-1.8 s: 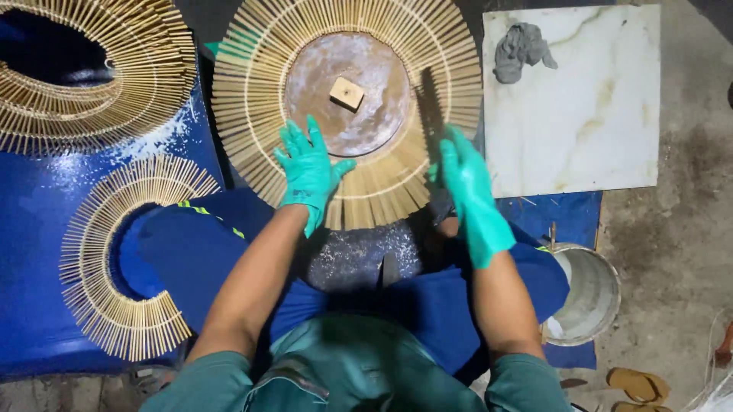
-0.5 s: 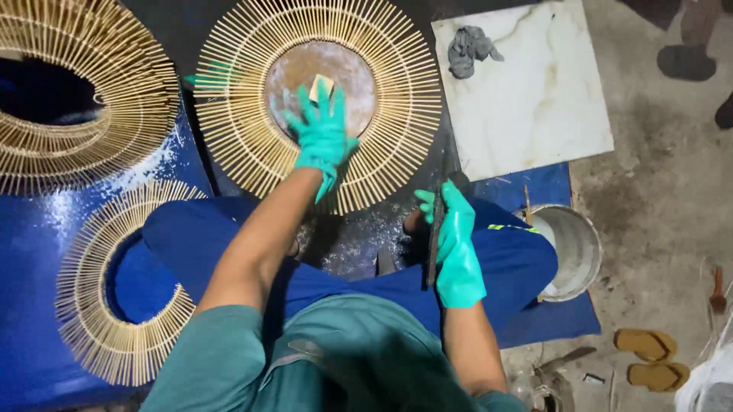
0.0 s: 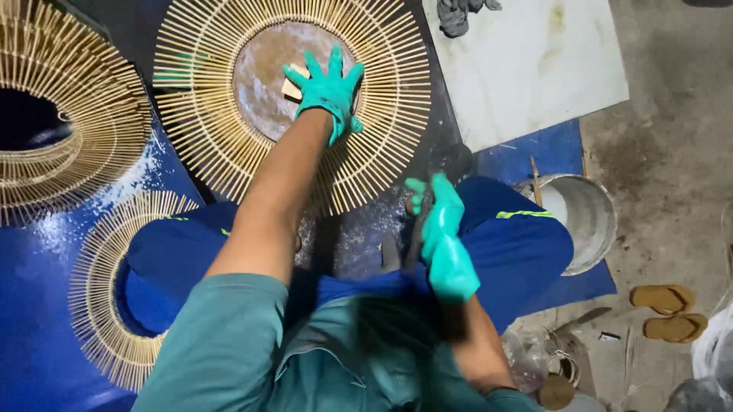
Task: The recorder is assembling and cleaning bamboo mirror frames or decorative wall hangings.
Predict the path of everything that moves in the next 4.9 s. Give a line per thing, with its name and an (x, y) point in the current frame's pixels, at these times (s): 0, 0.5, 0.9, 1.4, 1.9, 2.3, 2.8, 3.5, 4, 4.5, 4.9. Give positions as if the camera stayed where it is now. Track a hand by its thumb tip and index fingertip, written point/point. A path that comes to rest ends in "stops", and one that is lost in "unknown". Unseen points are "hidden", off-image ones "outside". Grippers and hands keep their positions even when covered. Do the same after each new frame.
long dark metal knife: (426, 208) (427, 194) (424, 193) (425, 198) (430, 191) (425, 196) (424, 199) (427, 190) (433, 188) (431, 191) (424, 194)
right hand: (442, 175)/(428, 173) (435, 164)/(423, 165) (426, 163)/(417, 165) (428, 168)/(421, 168) (432, 164)/(424, 162) (424, 166)/(418, 165) (427, 167)/(420, 164) (432, 160)/(430, 154) (435, 163)/(433, 156) (428, 161)/(429, 151) (423, 165)/(426, 156)

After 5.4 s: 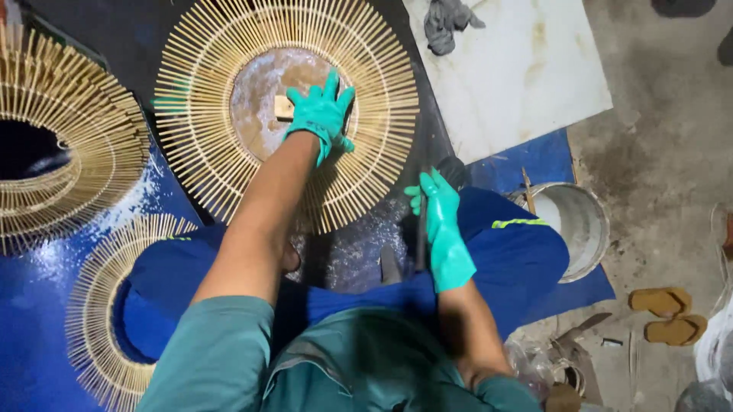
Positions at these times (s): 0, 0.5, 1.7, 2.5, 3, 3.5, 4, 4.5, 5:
left hand: (348, 151)/(351, 86) (349, 145)/(346, 78) (356, 141)/(346, 80) (355, 143)/(345, 75) (351, 145)/(349, 84) (349, 147)/(347, 81) (352, 143)/(343, 82) (343, 148)/(342, 83) (344, 139)/(331, 78)

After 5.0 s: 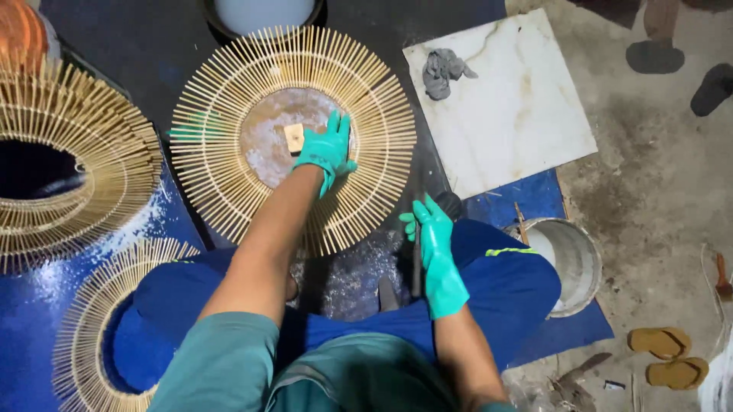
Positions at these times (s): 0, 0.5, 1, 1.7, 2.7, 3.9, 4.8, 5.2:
round bamboo sunburst frame with wooden center disc: (294, 140) (298, 133) (300, 123) (302, 127) (305, 123) (307, 118) stops
long dark metal knife: (417, 231) (415, 226) (418, 220) (418, 217) stops
right hand: (415, 204)/(421, 192) (416, 197)/(420, 188) (413, 194)/(414, 184) (415, 195)/(418, 186) (418, 192)/(427, 180) stops

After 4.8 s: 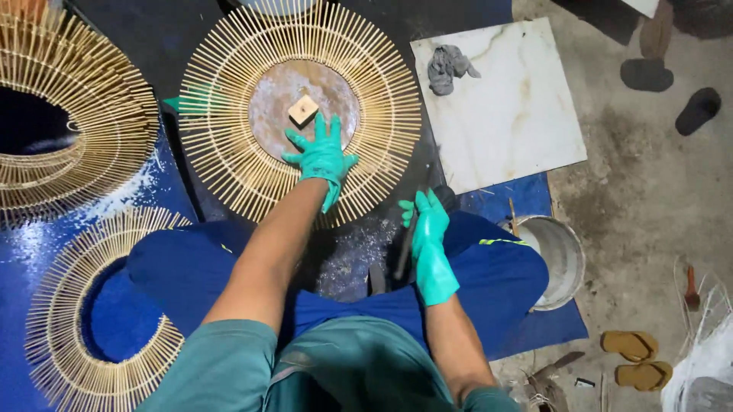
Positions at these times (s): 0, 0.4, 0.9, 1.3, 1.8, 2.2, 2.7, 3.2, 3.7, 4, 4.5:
long dark metal knife: (415, 217) (416, 219) (409, 243) (411, 238) (412, 240) (412, 225) (418, 226) (423, 216) (421, 228) (424, 218) (422, 216)
left hand: (359, 160)/(335, 115) (357, 161)/(336, 117) (356, 160)/(336, 117) (357, 162)/(337, 118) (357, 164)/(337, 124) (355, 161)/(336, 122) (354, 166)/(339, 126) stops
right hand: (414, 195)/(420, 186) (415, 192)/(422, 183) (408, 216)/(410, 207) (410, 214)/(415, 205) (410, 210)/(414, 202) (412, 202)/(418, 192) (415, 198)/(421, 188) (423, 194)/(430, 184) (419, 198)/(425, 189) (419, 195)/(426, 186) (422, 194)/(430, 184)

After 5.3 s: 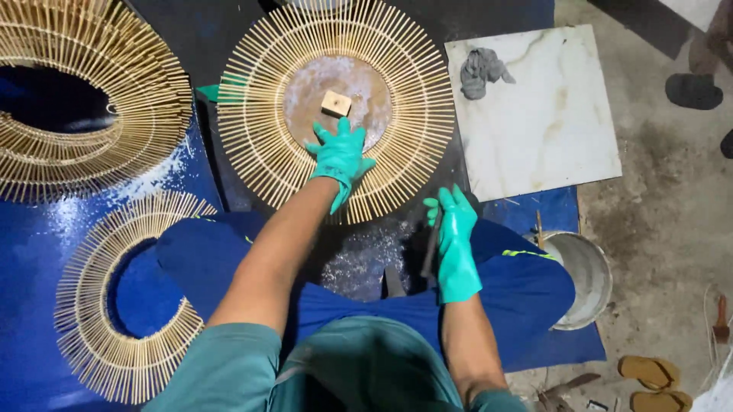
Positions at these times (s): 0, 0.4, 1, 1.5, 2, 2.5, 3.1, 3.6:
long dark metal knife: (439, 215) (450, 205) (443, 213) (440, 211) (440, 212) (434, 213) (433, 215) (422, 230)
left hand: (373, 163)/(362, 132) (370, 165)/(360, 135) (371, 157)/(358, 132) (372, 154)/(351, 118) (370, 157)/(359, 119) (373, 152)/(357, 125) (371, 149)/(355, 123) (367, 145)/(351, 123)
right hand: (442, 189)/(448, 180) (446, 187)/(455, 178) (442, 189)/(451, 181) (439, 188)/(445, 178) (438, 188)/(446, 179) (438, 189)/(446, 180) (433, 191)/(442, 181) (424, 206)/(425, 198)

